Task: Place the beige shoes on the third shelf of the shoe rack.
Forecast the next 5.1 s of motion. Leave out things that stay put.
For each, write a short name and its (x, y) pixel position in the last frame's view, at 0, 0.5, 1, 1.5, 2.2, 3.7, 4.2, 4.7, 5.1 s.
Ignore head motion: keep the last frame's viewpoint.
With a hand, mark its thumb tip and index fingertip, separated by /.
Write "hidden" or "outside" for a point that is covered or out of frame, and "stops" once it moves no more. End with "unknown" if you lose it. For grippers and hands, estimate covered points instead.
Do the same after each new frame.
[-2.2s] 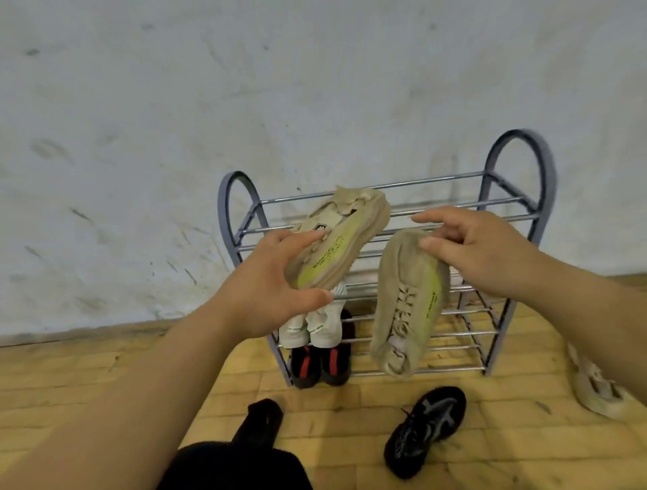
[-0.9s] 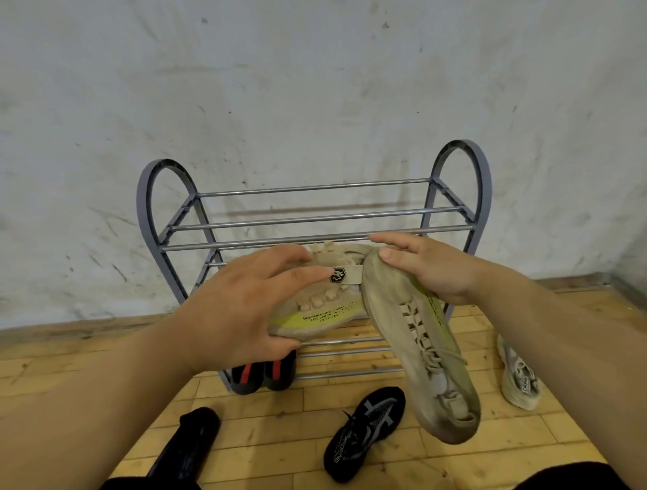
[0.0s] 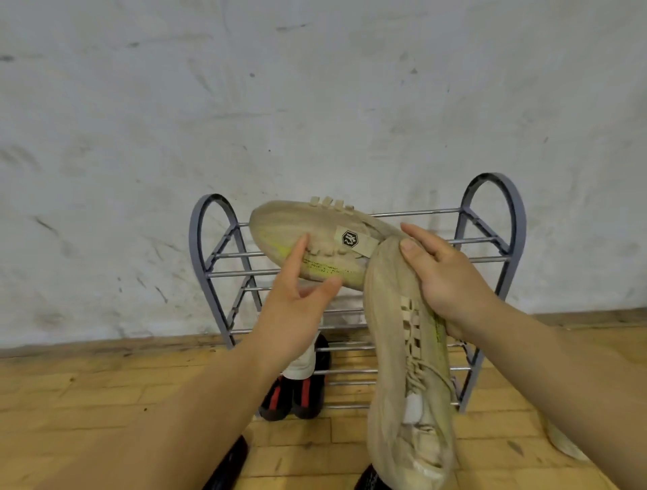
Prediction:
beige shoe with lime stripe: (321, 242) (319, 243) (334, 291) (352, 227) (246, 216) (317, 260) (291, 319) (244, 362) (252, 335)
beige shoe with lime stripe: (409, 359) (413, 376) (409, 339) (383, 328) (315, 273) (366, 266) (374, 243) (346, 318) (358, 326)
left hand: (338, 271)/(306, 228) (312, 258)/(299, 222) (332, 266)/(321, 241) (380, 282)/(347, 221) (295, 231)/(242, 212) (315, 285)/(304, 227) (260, 326)/(287, 291) (219, 367)/(245, 332) (233, 346)/(245, 312)
right hand: (403, 237)/(398, 222) (386, 254)/(383, 250) (409, 245)/(406, 227) (411, 224)/(413, 201) (353, 307)/(350, 249) (382, 288)/(383, 248) (398, 279)/(396, 235) (388, 329)/(364, 299) (378, 334)/(366, 310)

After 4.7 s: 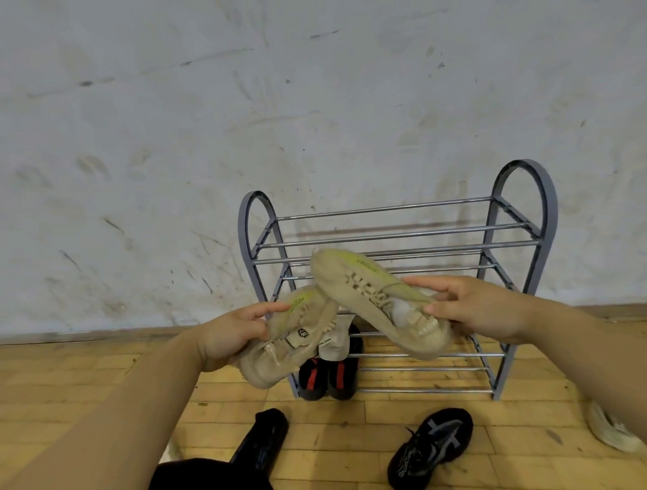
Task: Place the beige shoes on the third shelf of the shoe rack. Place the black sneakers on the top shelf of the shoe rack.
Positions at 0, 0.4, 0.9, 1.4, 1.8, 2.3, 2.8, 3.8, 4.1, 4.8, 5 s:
beige shoe with lime stripe: (290, 335) (296, 316) (316, 281) (305, 281) (296, 281) (295, 283) (295, 275) hidden hidden hidden hidden
beige shoe with lime stripe: (379, 301) (388, 309) (355, 276) (354, 279) (353, 278) (326, 280) (328, 289) stops
black sneaker with gray pattern: (431, 448) (431, 448) (431, 448) (431, 448) (431, 448) (431, 448) (431, 448) (441, 437) (491, 417) outside outside
left hand: (270, 338)/(290, 310) (279, 323)/(288, 295) (303, 285)/(305, 265) (319, 308)/(310, 285) (305, 304)/(293, 288) (291, 309)/(291, 290) (322, 313)/(316, 288) (436, 481)/(423, 428) (470, 454)/(470, 405) outside outside
right hand: (420, 305)/(397, 278) (411, 314)/(398, 293) (366, 281)/(368, 267) (354, 317)/(360, 278) (348, 315)/(354, 279) (316, 316)/(326, 284) (370, 328)/(369, 303) (457, 423)/(455, 404) (527, 408)/(520, 395) outside outside

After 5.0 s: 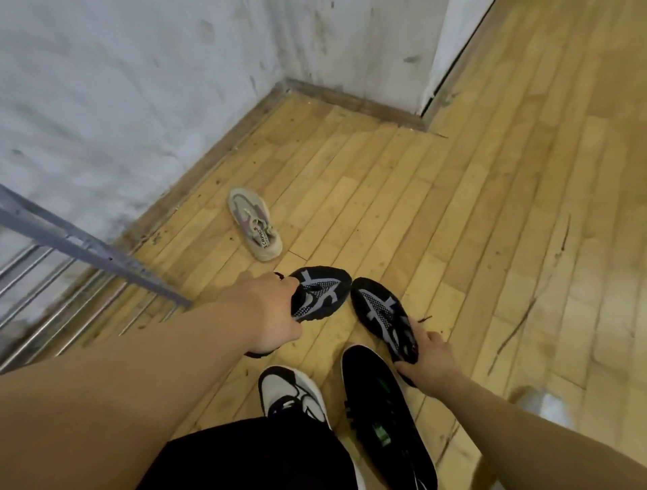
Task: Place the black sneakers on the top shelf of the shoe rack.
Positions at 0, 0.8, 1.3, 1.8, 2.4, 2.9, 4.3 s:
black sneaker with gray pattern: (311, 296) outside hidden outside outside outside outside
black sneaker with gray pattern: (386, 323) outside outside outside outside outside outside
right hand: (393, 361)/(412, 317) outside unknown

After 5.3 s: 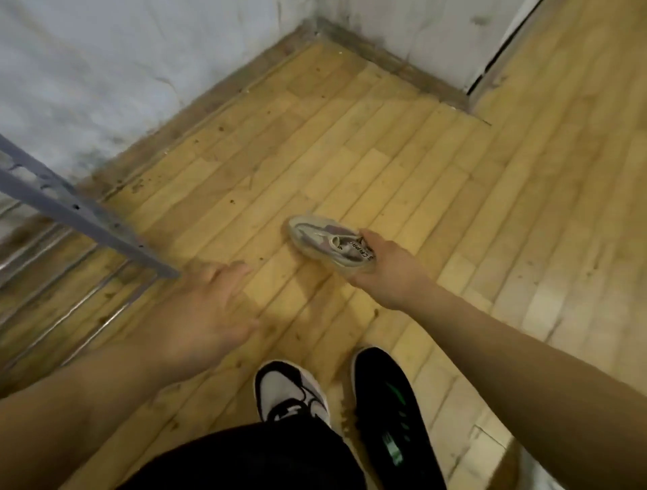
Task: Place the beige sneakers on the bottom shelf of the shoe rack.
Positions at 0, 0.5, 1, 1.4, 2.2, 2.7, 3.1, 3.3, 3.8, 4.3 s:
beige sneaker with gray and pink panels: (332, 243) (430, 318) (192, 342) outside hidden hidden hidden hidden outside hidden
left hand: (261, 312)/(254, 255) (353, 358)/(348, 292) (57, 424)/(49, 322) unknown
right hand: (341, 266)/(361, 229) (442, 366)/(458, 318) (212, 372)/(198, 297) unknown

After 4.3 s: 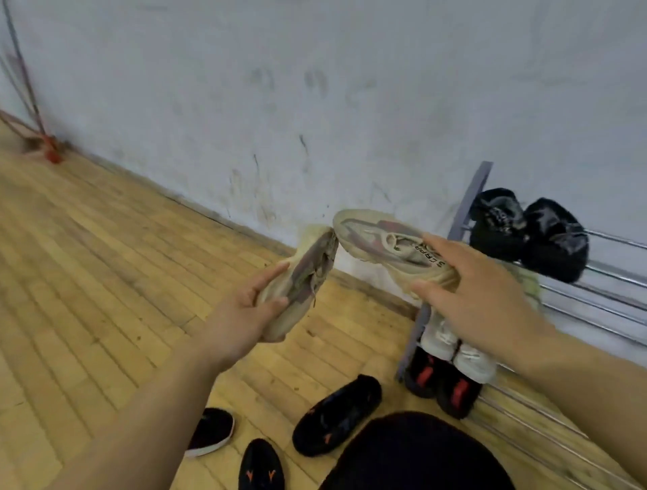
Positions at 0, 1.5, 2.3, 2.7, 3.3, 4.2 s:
beige sneaker with gray and pink panels: (394, 249) outside outside outside outside (615, 467)
beige sneaker with gray and pink panels: (300, 281) outside outside outside outside (554, 432)
left hand: (285, 295)/(289, 260) outside outside outside outside (584, 488)/(555, 435)
right hand: (412, 277)/(423, 228) outside outside outside outside outside/(620, 484)

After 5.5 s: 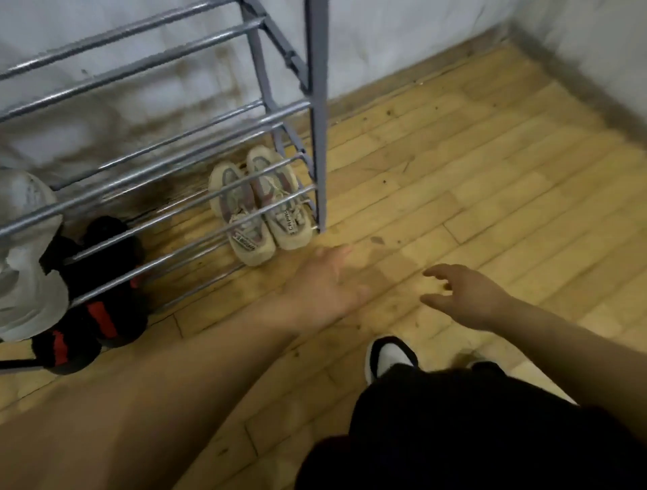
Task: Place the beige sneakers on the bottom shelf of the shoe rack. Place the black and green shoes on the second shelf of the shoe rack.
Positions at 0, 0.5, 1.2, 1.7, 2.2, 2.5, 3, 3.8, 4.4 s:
black and green shoe: (485, 368) (516, 463) (500, 219) hidden hidden hidden hidden outside outside
left hand: (372, 283)/(352, 239) (509, 357)/(496, 300) (458, 276)/(454, 159) unknown
right hand: (417, 296)/(423, 271) (485, 372)/(483, 349) (554, 175)/(548, 151) unknown

